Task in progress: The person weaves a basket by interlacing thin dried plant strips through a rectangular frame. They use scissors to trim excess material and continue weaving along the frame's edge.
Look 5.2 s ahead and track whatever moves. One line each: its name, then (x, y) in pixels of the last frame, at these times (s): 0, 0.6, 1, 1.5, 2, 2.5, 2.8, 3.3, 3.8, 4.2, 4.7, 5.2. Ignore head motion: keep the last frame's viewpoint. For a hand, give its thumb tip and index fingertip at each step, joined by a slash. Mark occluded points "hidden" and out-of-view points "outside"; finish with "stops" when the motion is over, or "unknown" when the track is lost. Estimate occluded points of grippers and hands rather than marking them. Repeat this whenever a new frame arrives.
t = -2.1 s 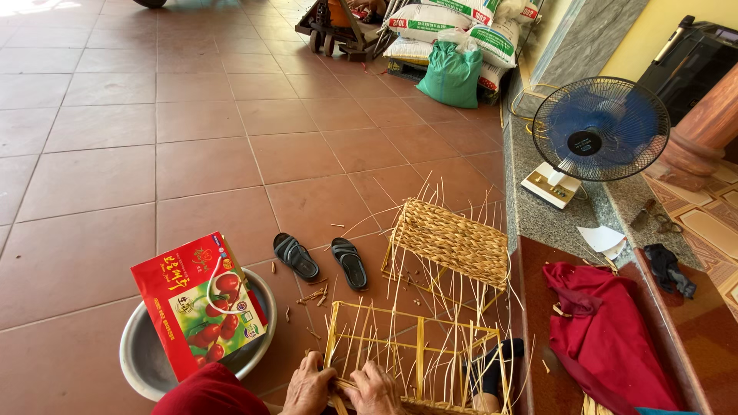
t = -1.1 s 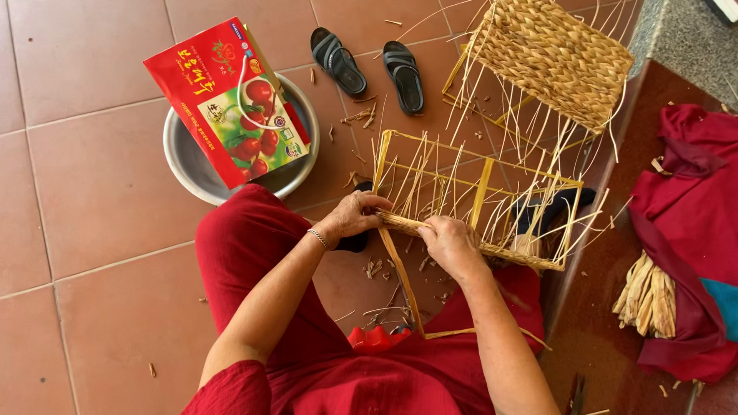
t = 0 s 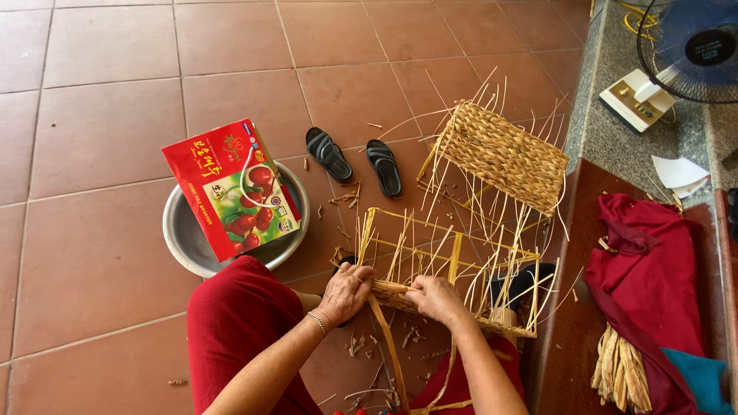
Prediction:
rectangular basket frame with spokes: (450, 274) (452, 272) (451, 272) (451, 274) (449, 271) (448, 269) (448, 267) (450, 268) (448, 268) (447, 266) (443, 267) (417, 261)
bunch of dried weaving strips: (385, 329) (385, 331) (383, 333) (380, 325) (389, 310) (398, 310) (392, 304) (395, 300) (400, 304) (449, 324) (405, 314) (389, 322)
left hand: (368, 283)/(371, 273) (371, 285)/(365, 283) (376, 276)/(370, 276) (375, 283)/(367, 263) (373, 280)/(375, 276) (382, 285)/(380, 278) (381, 272)/(376, 269) (378, 297)/(387, 276) (381, 290)/(378, 275) (382, 285)/(382, 277) (382, 278)/(373, 278) (356, 274)/(350, 271)
right hand: (406, 294)/(413, 299) (376, 278)/(387, 279) (374, 285)/(387, 294) (385, 305)/(392, 315) (385, 318)/(386, 319) (405, 290)/(421, 300) (419, 302)/(390, 282) (413, 287)/(415, 291) (414, 297)/(424, 290) (390, 279)/(403, 286) (448, 326)/(460, 339) (532, 371)/(535, 380)

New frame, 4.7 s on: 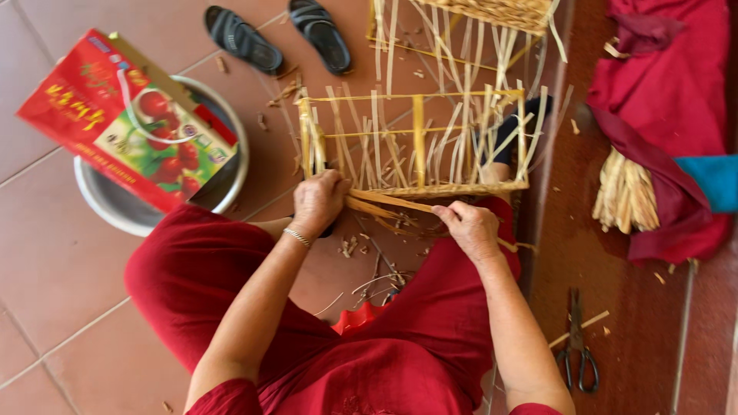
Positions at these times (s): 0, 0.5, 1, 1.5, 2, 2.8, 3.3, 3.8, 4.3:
rectangular basket frame with spokes: (415, 145) (387, 146) (356, 142) (368, 140) (374, 136) (414, 139) stops
bunch of dried weaving strips: (392, 204) (378, 216) (347, 219) (365, 211) (363, 207) (390, 202) (439, 206) (378, 204) (378, 204)
dried plant strip: hidden hidden (588, 207) (595, 206) (585, 202) (511, 285) (460, 253) (423, 245) (479, 232)
left hand: (350, 179)/(340, 182) (321, 184)/(314, 182) (284, 182)/(278, 187) (303, 179)/(298, 179) (307, 179)/(299, 178) (337, 188)/(334, 186) (339, 207)/(339, 200) (365, 228)/(360, 223) (400, 269)/(406, 262)
right hand: (434, 207)/(450, 216) (531, 222)/(536, 228) (583, 212)/(591, 217) (584, 208)/(593, 210) (576, 214)/(579, 220) (448, 222)/(451, 203) (350, 191)/(357, 189) (433, 175)/(426, 185) (542, 201)/(534, 199)

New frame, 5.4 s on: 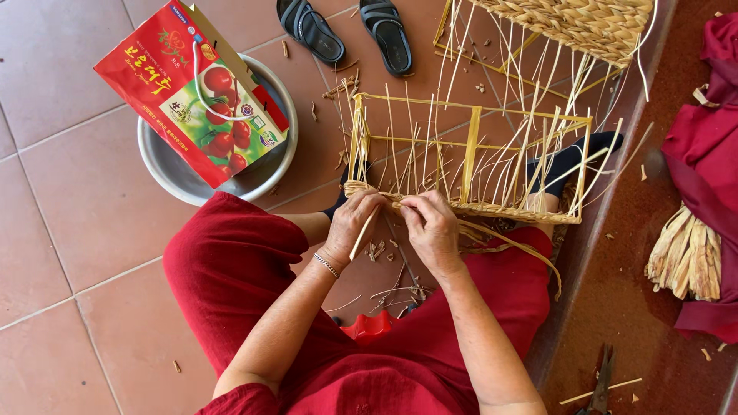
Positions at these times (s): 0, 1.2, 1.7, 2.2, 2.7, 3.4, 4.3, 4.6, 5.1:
bunch of dried weaving strips: (473, 231) (473, 233) (495, 244) (490, 235) (427, 210) (486, 236) (478, 248) (420, 209) (481, 238)
left hand: (379, 208)/(381, 200) (384, 185)/(376, 153) (385, 196)/(396, 180) (402, 212)/(395, 199) (394, 191)/(394, 183) (396, 185)/(393, 182) (398, 179)/(399, 174) (396, 187)/(404, 177) (400, 179)/(410, 169)
right hand: (402, 208)/(404, 204) (410, 222)/(419, 216) (431, 213)/(433, 200) (418, 200)/(418, 188) (434, 204)/(439, 198) (406, 195)/(420, 203) (429, 185)/(435, 199) (438, 188)/(453, 190) (432, 217)/(434, 215)

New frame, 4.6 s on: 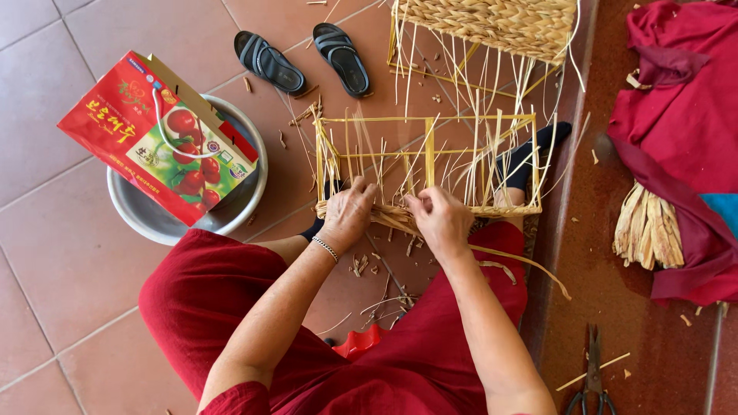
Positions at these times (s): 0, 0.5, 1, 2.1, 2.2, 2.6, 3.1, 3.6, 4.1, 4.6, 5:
bunch of dried weaving strips: (398, 219) (459, 239) (400, 214) (474, 226) (471, 229) (469, 251) (474, 236) (425, 222) (482, 234) (449, 261) (443, 264)
left hand: (369, 201)/(375, 191) (371, 193)/(379, 182) (369, 215)/(379, 195) (378, 216)/(380, 210) (377, 217)/(381, 212) (388, 197)/(384, 192) (387, 193)/(388, 183) (384, 202)/(386, 194) (389, 230)/(401, 202) (409, 233)/(400, 210) (394, 218)/(402, 198)
right hand: (408, 197)/(422, 196) (408, 225)/(409, 222) (417, 218)/(417, 208) (392, 207)/(403, 201) (392, 201)/(404, 200) (398, 216)/(413, 221) (405, 231)/(420, 222) (408, 248)/(411, 230) (414, 214)/(413, 206) (425, 216)/(428, 217) (428, 208)/(430, 206)

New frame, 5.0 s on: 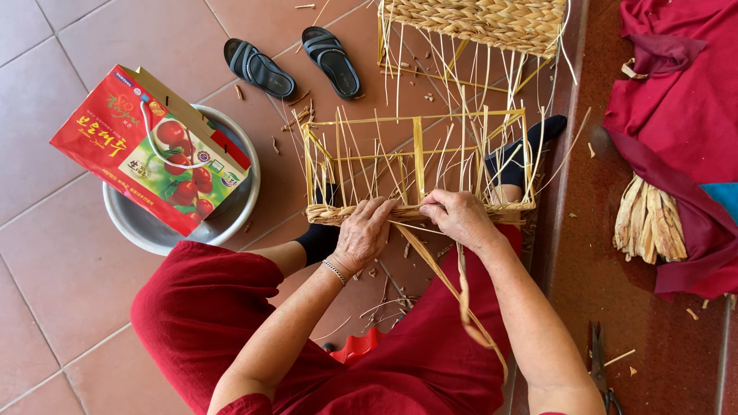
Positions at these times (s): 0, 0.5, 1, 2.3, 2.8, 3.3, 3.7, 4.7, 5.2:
rectangular basket frame with spokes: (417, 166) (418, 166) (417, 165) (415, 166) (417, 166) (415, 167) (414, 164) (408, 167) (390, 167)
bunch of dried weaving strips: (438, 265) (420, 241) (475, 249) (405, 228) (505, 252) (530, 242) (533, 234) (427, 228) (427, 230)
left hand: (387, 220)/(394, 201) (384, 220)/(385, 210) (383, 222)/(385, 214) (384, 205)/(386, 191) (392, 221)/(408, 200) (420, 220)/(407, 208) (402, 217)/(404, 200) (397, 195)/(394, 193) (381, 198)/(378, 191)
right hand: (421, 209)/(423, 206) (433, 224)/(439, 203) (395, 212)/(406, 211) (410, 242)/(424, 233) (429, 214)/(432, 209) (446, 209)/(459, 210) (445, 208)/(454, 210) (448, 222)/(456, 228) (612, 232)/(626, 231)

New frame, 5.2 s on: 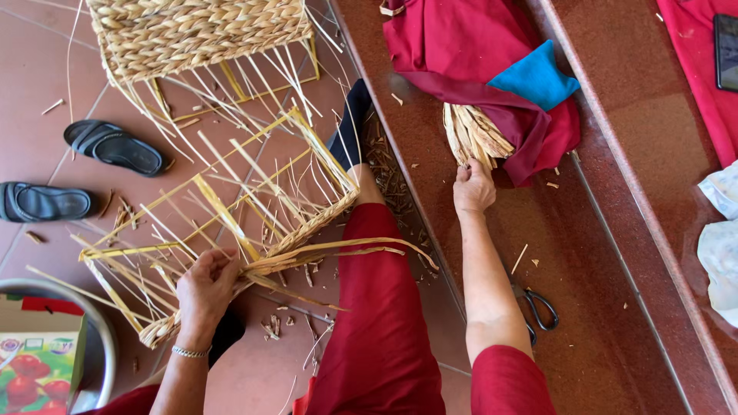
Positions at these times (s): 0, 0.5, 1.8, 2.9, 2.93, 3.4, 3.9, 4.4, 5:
rectangular basket frame with spokes: (228, 224) (228, 220) (245, 211) (249, 213) (248, 212) (240, 218) (255, 209) stops
bunch of dried weaving strips: (306, 256) (311, 249) (354, 236) (307, 246) (306, 246) (348, 234) (259, 213) (284, 232) (313, 260)
dried plant strip: (461, 152) (453, 183) (377, 205) (396, 205) (396, 205) (385, 235) (417, 248) (416, 249) (406, 247)
left hand: (237, 259)/(233, 252) (239, 259)/(234, 252) (268, 284)/(264, 275) (271, 262)/(274, 244) (273, 262)/(273, 246) (259, 240)/(251, 238) (266, 230)/(266, 231) (271, 256)/(261, 235) (274, 265)/(272, 245)
right hand: (459, 157)/(467, 149) (456, 211)/(463, 210) (269, 257)/(269, 253) (322, 252)/(314, 244) (318, 248)/(310, 241) (255, 251)/(250, 255) (268, 214)/(271, 209) (261, 217)/(270, 217) (295, 260)/(295, 254)

